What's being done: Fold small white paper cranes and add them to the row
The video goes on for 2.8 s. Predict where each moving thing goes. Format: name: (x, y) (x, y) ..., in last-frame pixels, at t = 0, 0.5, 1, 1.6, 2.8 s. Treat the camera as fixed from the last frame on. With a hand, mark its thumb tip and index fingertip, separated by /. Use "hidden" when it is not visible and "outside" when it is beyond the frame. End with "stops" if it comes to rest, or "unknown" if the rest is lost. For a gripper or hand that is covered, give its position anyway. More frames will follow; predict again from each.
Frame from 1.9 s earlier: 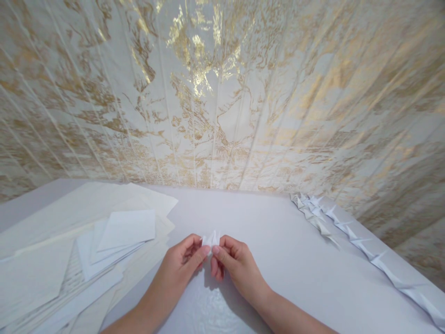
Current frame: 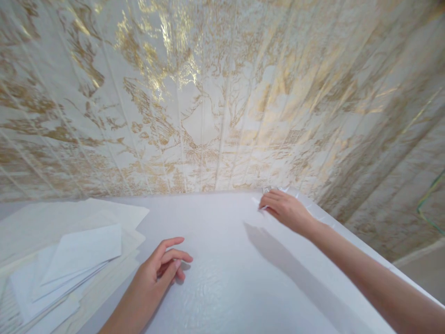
small white paper crane: (263, 207) (295, 206) (294, 209) hidden hidden
left hand: (180, 256)/(182, 245) (186, 260)/(188, 254) (185, 261)/(189, 256) (179, 265)/(187, 250) (74, 271)/(89, 242)
right hand: (262, 207)/(260, 214) (298, 205)/(295, 208) (301, 207)/(293, 210) (202, 261)/(185, 270) (201, 262)/(187, 270)

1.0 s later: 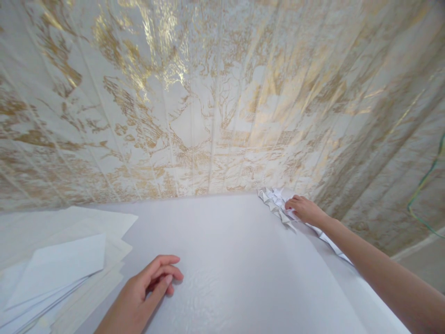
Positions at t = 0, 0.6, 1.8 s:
left hand: (174, 273)/(179, 266) (167, 277)/(177, 259) (48, 290)/(68, 256)
right hand: (296, 208)/(288, 211) (192, 272)/(173, 283) (192, 272)/(176, 281)

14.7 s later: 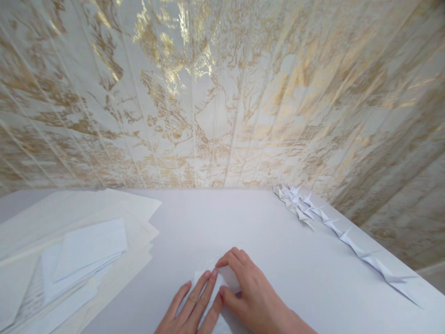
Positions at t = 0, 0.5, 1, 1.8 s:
white paper sheet: (219, 297) (217, 299) (219, 304) (203, 298)
right hand: (231, 290)/(217, 274) (247, 298)/(218, 273) (255, 299)/(221, 261) outside/(199, 281)

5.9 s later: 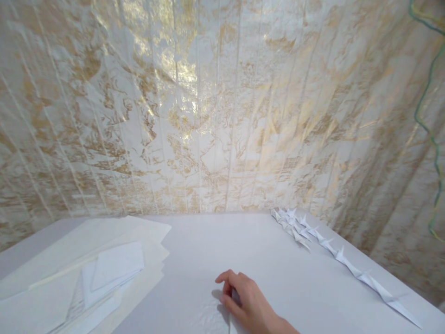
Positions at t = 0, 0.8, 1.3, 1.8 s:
white paper sheet: (235, 325) (236, 291) (236, 270) (214, 263)

